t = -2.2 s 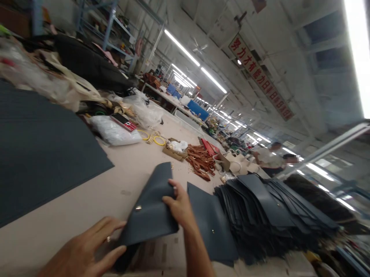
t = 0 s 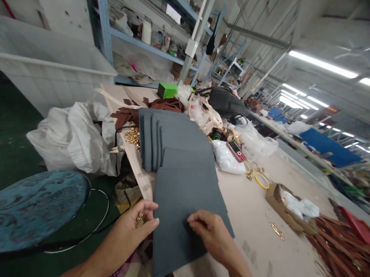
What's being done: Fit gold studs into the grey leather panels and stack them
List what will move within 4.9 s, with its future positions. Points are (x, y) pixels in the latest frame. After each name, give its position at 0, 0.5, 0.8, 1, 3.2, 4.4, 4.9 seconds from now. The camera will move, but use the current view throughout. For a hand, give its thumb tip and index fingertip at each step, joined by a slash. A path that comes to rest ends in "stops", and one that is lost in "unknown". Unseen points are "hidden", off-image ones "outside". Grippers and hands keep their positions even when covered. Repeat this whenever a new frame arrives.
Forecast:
grey leather panel: (186, 215) (194, 225) (196, 225) (197, 219) (241, 249) (242, 256) outside
handful of gold studs: (140, 219) (140, 232) hidden hidden hidden hidden hidden
gold stud: hidden hidden hidden hidden hidden (211, 230) (232, 255)
left hand: (158, 216)/(157, 209) (160, 230)/(160, 219) (188, 214)/(186, 206) (188, 211)/(186, 209) unknown
right hand: (194, 224)/(188, 228) (192, 212)/(191, 215) (190, 206)/(192, 208) (189, 204)/(190, 207) (234, 231)/(230, 233) (212, 234)/(213, 233) outside/(281, 258)

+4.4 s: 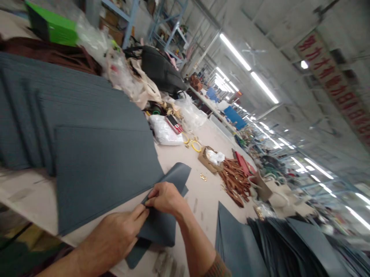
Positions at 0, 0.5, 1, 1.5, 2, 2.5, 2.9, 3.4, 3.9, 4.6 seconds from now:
grey leather panel: (164, 212) (187, 225) (219, 237) stops
grey leather panel: (104, 173) (104, 173) (104, 173) (104, 173) (114, 173) (116, 207) (105, 238) (111, 238) (113, 240) (115, 236)
handful of gold studs: hidden hidden (146, 245) (83, 236) outside (43, 232) outside hidden hidden hidden
gold stud: (147, 202) (164, 212) hidden hidden hidden hidden hidden hidden hidden hidden
gold stud: hidden hidden hidden hidden hidden hidden hidden (123, 226) (118, 233) (118, 232)
left hand: (129, 230)/(150, 215) (145, 241)/(161, 225) (151, 248)/(152, 260) (102, 255)/(118, 254) (31, 209)/(41, 188) (77, 224)/(82, 214) (42, 263)/outside (94, 242)/(96, 253) (99, 251)/(109, 242) (98, 247)/(113, 233)
right hand: (148, 205)/(149, 204) (195, 211)/(199, 195) (244, 247)/(243, 238) (112, 250)/(98, 262) (117, 176)/(111, 180) (129, 194)/(125, 197) (121, 220)/(118, 227) (120, 226)/(125, 228) (119, 232)/(121, 234) (117, 233)/(124, 232)

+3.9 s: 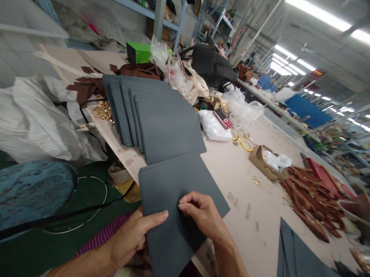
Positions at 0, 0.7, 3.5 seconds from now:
right hand: (180, 205)/(181, 208) (180, 205)/(183, 207) (255, 194)/(256, 196)

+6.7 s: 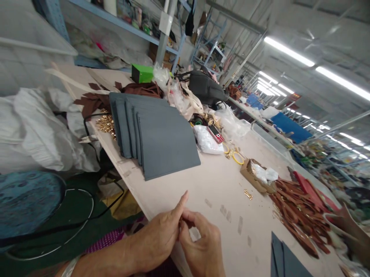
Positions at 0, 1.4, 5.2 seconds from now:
grey leather panel: (168, 145) (175, 192) (196, 250)
left hand: (179, 226)/(187, 194) (142, 193)/(141, 186) unknown
right hand: (185, 223)/(176, 216) (173, 191)/(169, 193) (224, 214)/(221, 215)

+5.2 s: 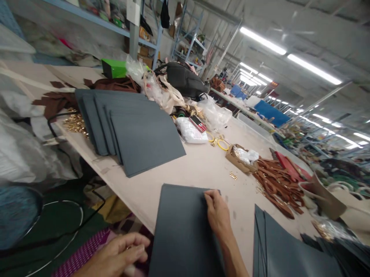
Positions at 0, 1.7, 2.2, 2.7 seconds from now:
grey leather panel: (184, 231) (188, 202) (191, 202) (193, 202)
right hand: (208, 194)/(205, 196) (187, 186)/(187, 185) (237, 179)/(234, 180) (232, 172)/(231, 175)

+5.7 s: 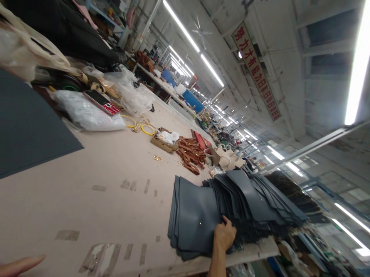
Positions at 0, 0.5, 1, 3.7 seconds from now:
grey leather panel: (198, 217) (159, 201) stops
grey leather panel: (32, 131) (32, 131) (32, 131) (83, 215)

